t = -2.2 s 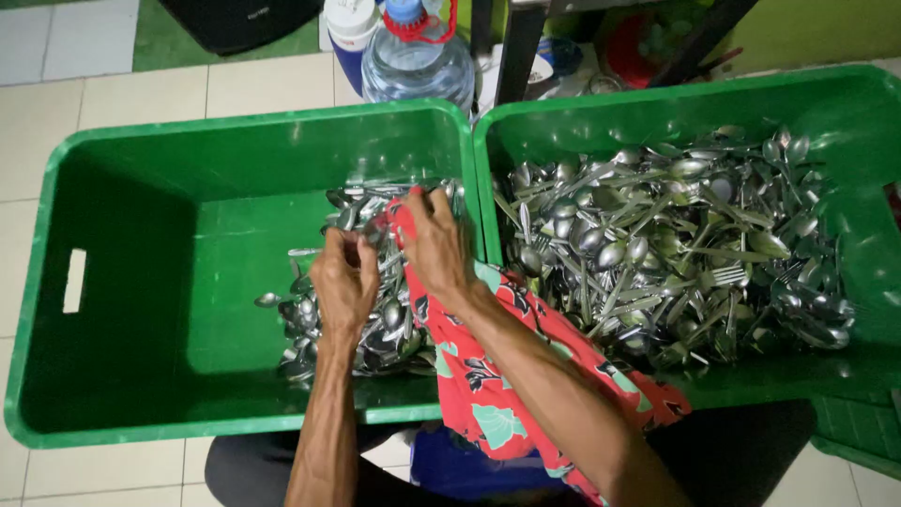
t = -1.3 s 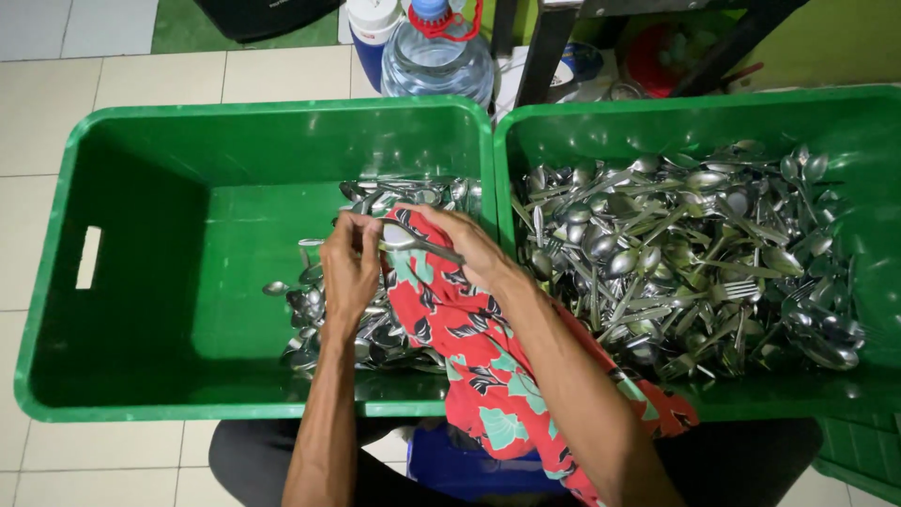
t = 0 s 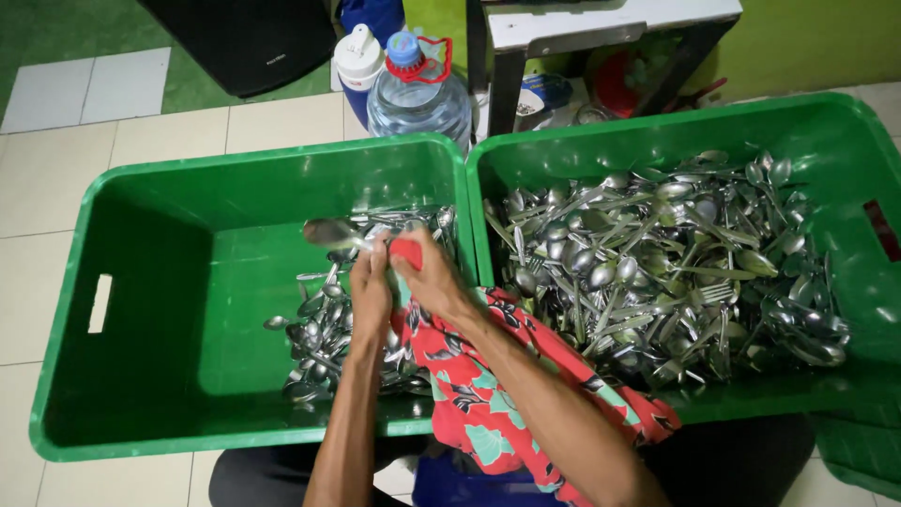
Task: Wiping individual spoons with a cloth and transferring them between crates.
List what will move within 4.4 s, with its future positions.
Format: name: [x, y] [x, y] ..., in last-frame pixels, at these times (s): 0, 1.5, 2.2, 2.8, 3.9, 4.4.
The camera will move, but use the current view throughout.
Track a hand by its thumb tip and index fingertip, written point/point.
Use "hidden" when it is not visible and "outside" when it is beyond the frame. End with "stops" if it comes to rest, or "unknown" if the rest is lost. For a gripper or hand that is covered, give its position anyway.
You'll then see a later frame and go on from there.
red floral cloth: [486, 387] [482, 364] [487, 374] [488, 379] [500, 381] [491, 377]
metal spoon: [352, 238] [370, 243] [392, 272] [408, 264] [365, 270] [365, 267]
left hand: [384, 246]/[396, 238] [362, 262]/[378, 268] [391, 294]/[395, 295] [418, 289]/[404, 278] [323, 235]/[337, 235] [345, 224]/[351, 207]
right hand: [391, 269]/[399, 249] [431, 233]/[428, 211] [402, 252]/[391, 239] [418, 236]/[424, 219] [385, 296]/[378, 277] [424, 239]/[419, 217]

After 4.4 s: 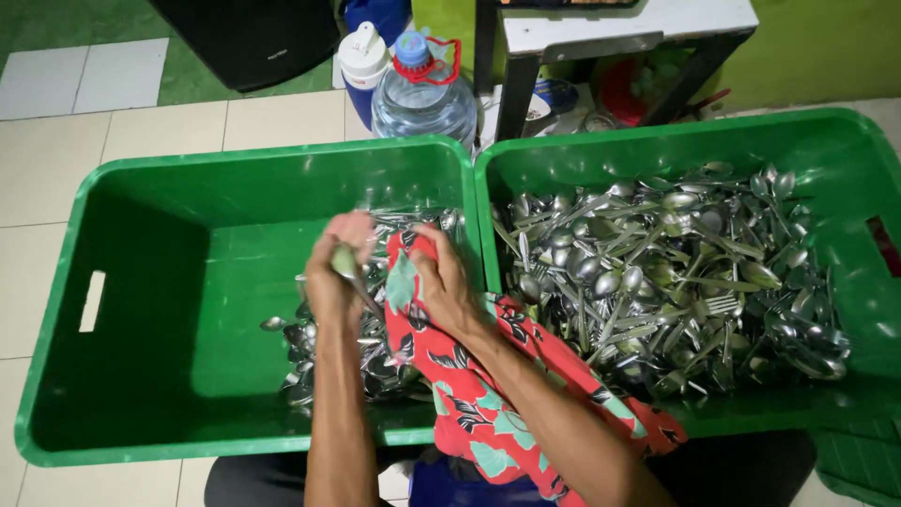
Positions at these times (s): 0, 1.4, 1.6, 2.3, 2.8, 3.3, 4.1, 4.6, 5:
red floral cloth: [486, 394] [484, 384] [481, 383] [489, 392] [486, 393] [508, 384] [515, 387] stops
metal spoon: [356, 279] [398, 270] [409, 263] [371, 281] [379, 271] [353, 267] [548, 294] [675, 312] [675, 312]
left hand: [336, 235]/[342, 217] [394, 238]/[418, 219] [401, 240]/[423, 221] [344, 239]/[360, 210] [358, 233]/[384, 217] [300, 240]/[329, 228] [379, 213]/[379, 203] [412, 264]/[416, 266] [416, 257]/[414, 268]
right hand: [418, 253]/[413, 229] [444, 237]/[447, 214] [439, 240]/[444, 222] [387, 298]/[394, 251] [386, 300]/[381, 273] [373, 318]/[370, 308] [392, 370]/[399, 367] [395, 373]/[399, 367] [399, 373]/[404, 368]

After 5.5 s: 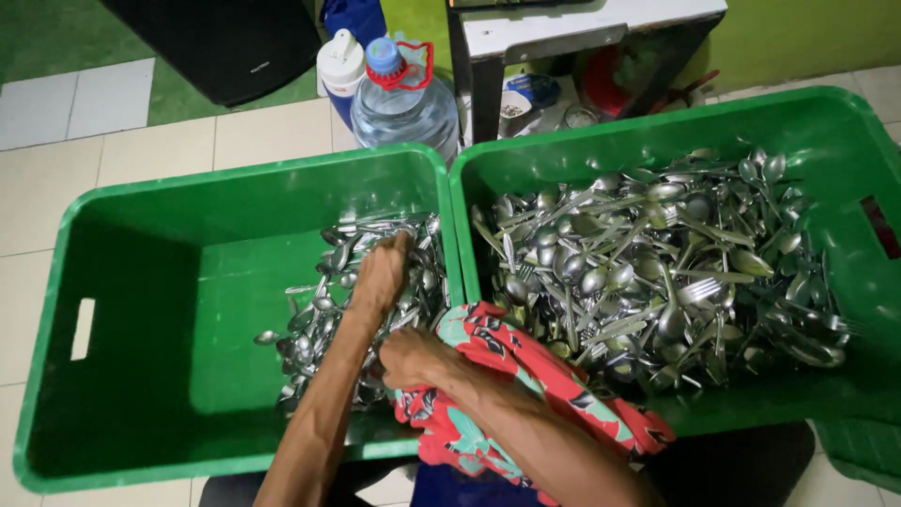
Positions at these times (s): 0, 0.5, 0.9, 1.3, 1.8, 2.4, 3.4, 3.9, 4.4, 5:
red floral cloth: [514, 392] [500, 389] [484, 393] [503, 396] [504, 393] [484, 395] [489, 402] [494, 396] [491, 392] [489, 388]
metal spoon: [404, 246] [324, 277] [350, 277] [349, 281] [302, 289] [375, 300] [337, 263] [367, 269] [386, 287] [388, 293]
left hand: [398, 254]/[404, 237] [309, 242]/[306, 243] [345, 258]/[344, 262] [335, 255]/[343, 266] [247, 266]/[254, 275] [325, 253]/[329, 259] [345, 273]/[363, 285] [364, 293]/[390, 302] [376, 308]/[397, 329] [380, 316]/[394, 330]
right hand: [392, 376]/[400, 370] [373, 336]/[368, 318] [382, 286]/[367, 270] [376, 313]/[358, 296] [382, 332]/[368, 321] [412, 277]/[407, 262] [383, 298]/[390, 296] [389, 274]/[388, 239] [407, 249]/[407, 231] [408, 247]/[399, 228]

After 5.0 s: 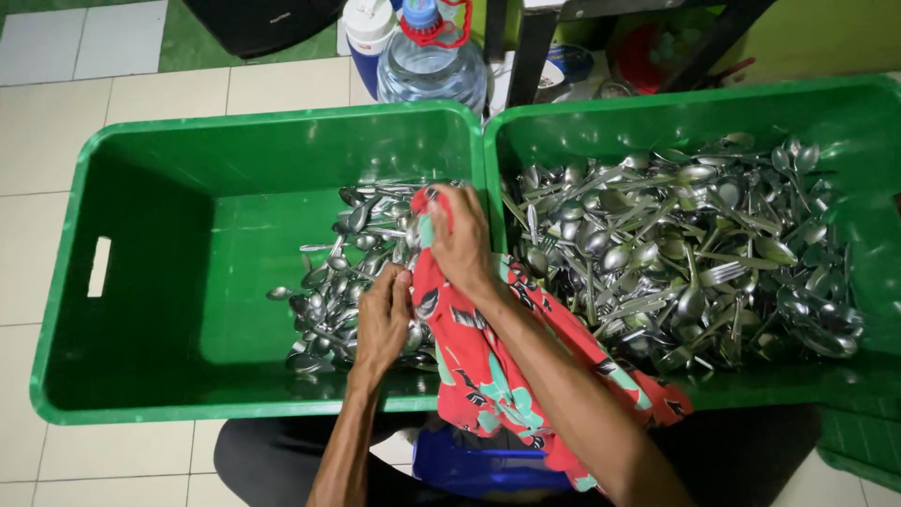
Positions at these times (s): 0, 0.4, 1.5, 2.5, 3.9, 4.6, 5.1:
red floral cloth: [507, 355] [512, 354] [508, 369] [521, 363] [536, 368] [513, 364] [513, 365]
metal spoon: [412, 253] [407, 254] [415, 292] [358, 275] [343, 260] [405, 256] [402, 255]
left hand: [403, 276]/[415, 292] [406, 281]/[412, 285] [395, 197]/[427, 182] [296, 236]/[318, 234] [279, 234]/[308, 226] [414, 268]/[424, 286] [396, 250]/[400, 231]
right hand: [436, 208]/[430, 188] [415, 223]/[407, 204] [422, 219]/[422, 220] [374, 306]/[368, 288] [401, 296]/[386, 271] [416, 246]/[399, 225] [426, 236]/[423, 220]

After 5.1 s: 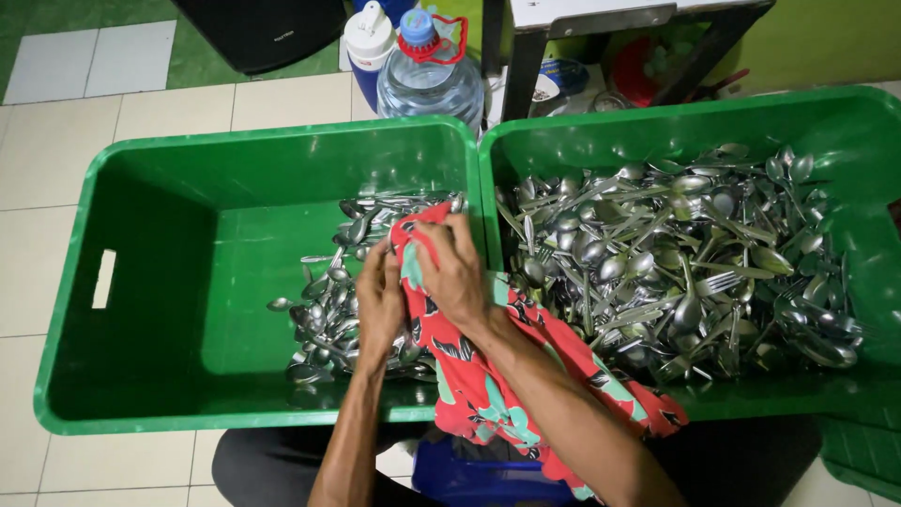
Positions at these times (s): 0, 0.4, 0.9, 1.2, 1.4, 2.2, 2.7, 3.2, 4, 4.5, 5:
metal spoon: [396, 261] [381, 268] [384, 278] [354, 258] [349, 275] [419, 279] [401, 280] [422, 246] [372, 246] [342, 261] [321, 263]
left hand: [390, 256]/[395, 237] [371, 251]/[378, 230] [355, 223]/[368, 220] [322, 221]/[318, 212] [318, 227]/[327, 222] [409, 281]/[407, 286] [397, 305]/[402, 300] [410, 293]/[424, 311] [349, 226]/[367, 204] [303, 207]/[327, 211] [285, 206]/[294, 200]
right hand: [420, 242]/[416, 226] [387, 286]/[375, 281] [391, 294]/[383, 282] [379, 314]/[383, 316] [377, 295]/[374, 305] [407, 239]/[411, 239] [399, 253]/[391, 241] [384, 247]/[407, 234] [397, 252]/[392, 209] [365, 310]/[370, 280] [356, 317]/[363, 310]

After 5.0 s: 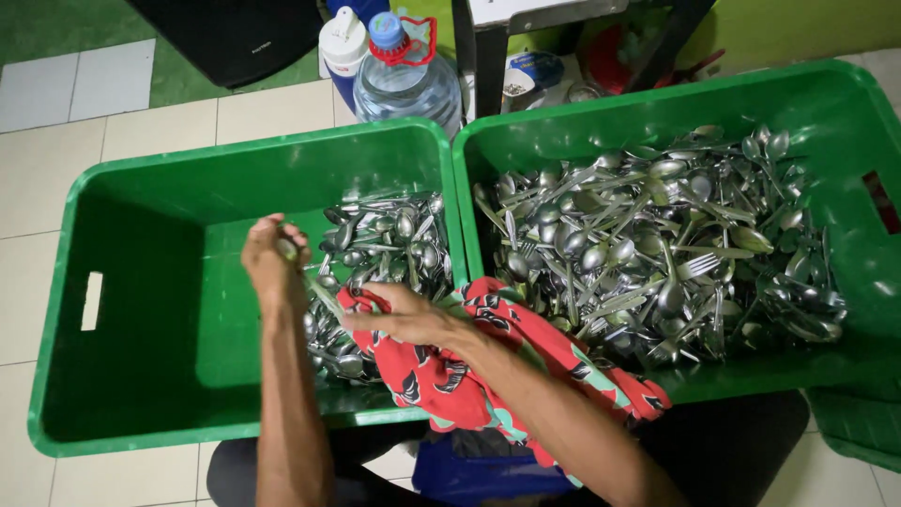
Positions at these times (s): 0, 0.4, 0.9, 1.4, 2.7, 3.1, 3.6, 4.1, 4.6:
red floral cloth: [493, 366] [506, 374] [508, 377] [502, 373] [502, 366] [513, 364] [510, 361] [521, 360] [506, 361]
metal spoon: [310, 276] [335, 259] [394, 258] [398, 258] [462, 242] [559, 267] [705, 304] stops
metal spoon: hidden hidden hidden hidden hidden hidden hidden [388, 239] [362, 247]
left hand: [269, 221]/[277, 215] [313, 236]/[322, 233] [378, 225]/[409, 219] [395, 238]/[378, 202] [425, 217]/[412, 201] [348, 227]/[355, 225] [395, 254]/[397, 260] [389, 240]/[388, 238] [375, 255]/[373, 253]
right hand: [344, 327]/[352, 320] [395, 271]/[383, 233] [394, 247]/[391, 231] [397, 229]/[398, 216] [355, 300]/[353, 288] [392, 372]/[398, 371] [393, 368]/[404, 373] [405, 374]/[413, 371] [395, 325]/[389, 312]

